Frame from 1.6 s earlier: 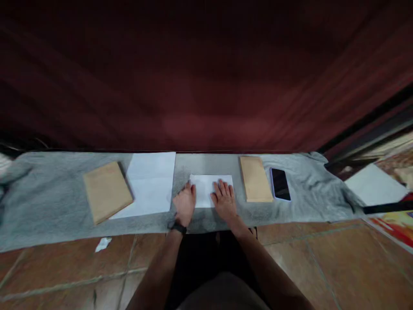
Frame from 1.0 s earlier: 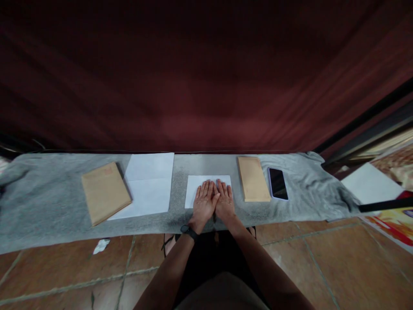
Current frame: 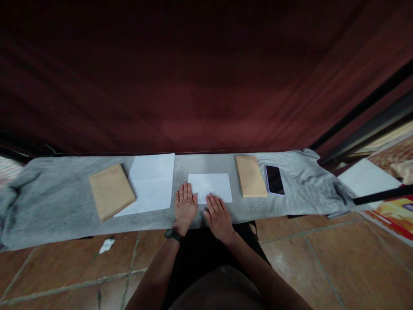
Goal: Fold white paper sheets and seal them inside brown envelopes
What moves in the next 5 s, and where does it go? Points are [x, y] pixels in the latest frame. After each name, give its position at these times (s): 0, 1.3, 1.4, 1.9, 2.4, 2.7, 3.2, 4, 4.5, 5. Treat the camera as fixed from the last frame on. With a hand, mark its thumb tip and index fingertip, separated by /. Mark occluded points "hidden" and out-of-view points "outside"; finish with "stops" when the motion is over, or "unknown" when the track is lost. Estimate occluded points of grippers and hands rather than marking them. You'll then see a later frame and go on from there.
left hand: [196, 195]/[190, 184] [202, 207]/[197, 193] [208, 202]/[207, 189] [201, 195]/[196, 184] [207, 189]/[206, 178] [206, 186]/[204, 176] [195, 187]/[190, 177] [196, 197]/[189, 186] [207, 191]/[205, 181] [187, 197]/[184, 187]
right hand: [207, 212]/[207, 198] [222, 209]/[225, 195] [216, 203]/[217, 191] [219, 196]/[223, 184] [213, 188]/[213, 179] [211, 185]/[213, 176] [221, 184]/[227, 175] [222, 194]/[226, 183] [209, 187]/[208, 179] [219, 186]/[226, 176]

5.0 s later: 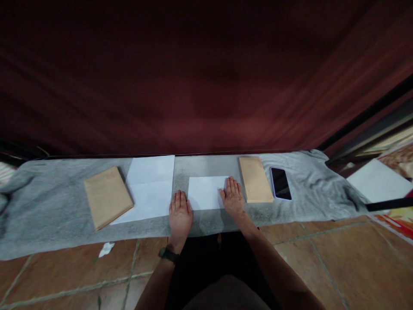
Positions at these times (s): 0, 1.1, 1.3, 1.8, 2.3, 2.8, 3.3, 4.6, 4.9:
left hand: [188, 203]/[184, 193] [199, 203]/[197, 196] [196, 205]/[192, 192] [193, 204]/[186, 192] [217, 212]/[211, 197] [200, 210]/[193, 198] [204, 211]/[199, 195] [201, 202]/[196, 189] [206, 198]/[204, 185]
right hand: [222, 191]/[228, 179] [232, 193]/[219, 187] [229, 201]/[218, 204] [214, 207]/[213, 194] [214, 211]/[209, 198] [221, 208]/[225, 193] [226, 207]/[228, 193] [221, 199]/[225, 186] [217, 195]/[220, 183]

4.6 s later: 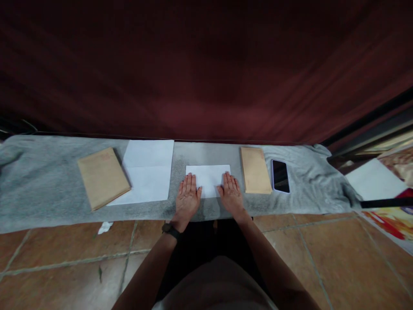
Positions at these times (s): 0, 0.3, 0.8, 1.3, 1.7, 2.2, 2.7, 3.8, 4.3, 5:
left hand: [200, 189]/[195, 176] [205, 185]/[203, 173] [206, 180]/[205, 169] [199, 180]/[194, 169] [201, 188]/[197, 175] [200, 201]/[195, 188] [203, 206]/[201, 190] [207, 210]/[207, 194] [205, 212]/[198, 196] [215, 206]/[211, 191]
right hand: [220, 188]/[225, 175] [216, 183]/[219, 172] [210, 179]/[212, 168] [217, 177]/[222, 167] [217, 182]/[222, 170] [217, 197]/[220, 184] [219, 203]/[220, 189] [213, 208]/[212, 194] [221, 209]/[224, 195] [224, 208]/[228, 194]

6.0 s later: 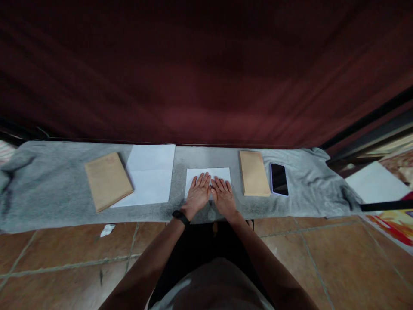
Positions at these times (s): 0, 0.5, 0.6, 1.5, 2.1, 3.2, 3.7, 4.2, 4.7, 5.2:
left hand: [209, 189]/[211, 177] [209, 183]/[209, 172] [208, 186]/[210, 175] [198, 181]/[193, 171] [204, 190]/[202, 177] [201, 205]/[199, 190] [203, 212]/[199, 196] [210, 202]/[209, 189] [208, 197]/[204, 184] [206, 196]/[204, 183]
right hand: [213, 191]/[211, 182] [213, 191]/[212, 181] [213, 189]/[211, 181] [218, 179]/[225, 169] [213, 188]/[215, 176] [215, 204]/[216, 190] [220, 209]/[223, 195] [215, 203]/[214, 190] [217, 200]/[217, 187] [211, 190]/[210, 179]

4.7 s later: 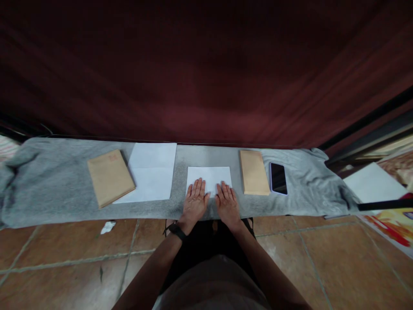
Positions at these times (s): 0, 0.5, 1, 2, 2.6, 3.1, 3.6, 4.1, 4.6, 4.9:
folded white paper sheet: [209, 182] [209, 182] [209, 182] [210, 182] [208, 182] [207, 177] [211, 184] [211, 193] [211, 194] [211, 190]
left hand: [208, 195]/[205, 182] [206, 194]/[204, 181] [214, 186]/[212, 175] [206, 182]/[203, 170] [192, 189]/[189, 177] [193, 179]/[193, 180] [206, 203]/[210, 201] [202, 218]/[209, 213] [197, 213]/[202, 211] [197, 204]/[200, 202]
right hand: [217, 197]/[218, 186] [212, 188]/[211, 177] [214, 189]/[212, 177] [218, 175]/[219, 166] [222, 178]/[226, 168] [219, 185]/[223, 173] [227, 197]/[226, 180] [229, 216]/[217, 208] [226, 211]/[220, 209] [226, 203]/[223, 201]

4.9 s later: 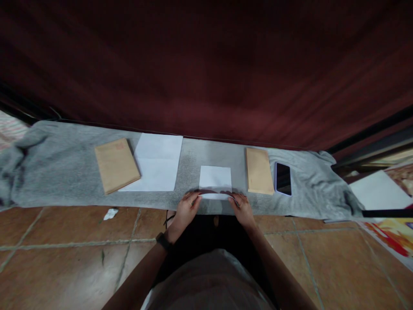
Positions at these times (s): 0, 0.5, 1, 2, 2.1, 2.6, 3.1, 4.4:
folded white paper sheet: [215, 185] [216, 182] [216, 178] stops
left hand: [201, 197]/[203, 196] [201, 185]/[202, 185] [201, 178]/[201, 176] [203, 172]/[200, 171] [202, 172]/[201, 170] [212, 183]/[215, 176] [217, 202]/[214, 184] [208, 194]/[209, 179]
right hand: [230, 199]/[227, 197] [229, 186]/[230, 188] [227, 180]/[231, 181] [213, 189]/[213, 178] [212, 192]/[213, 179] [215, 194]/[214, 182] [216, 194]/[219, 181] [214, 188]/[213, 177]

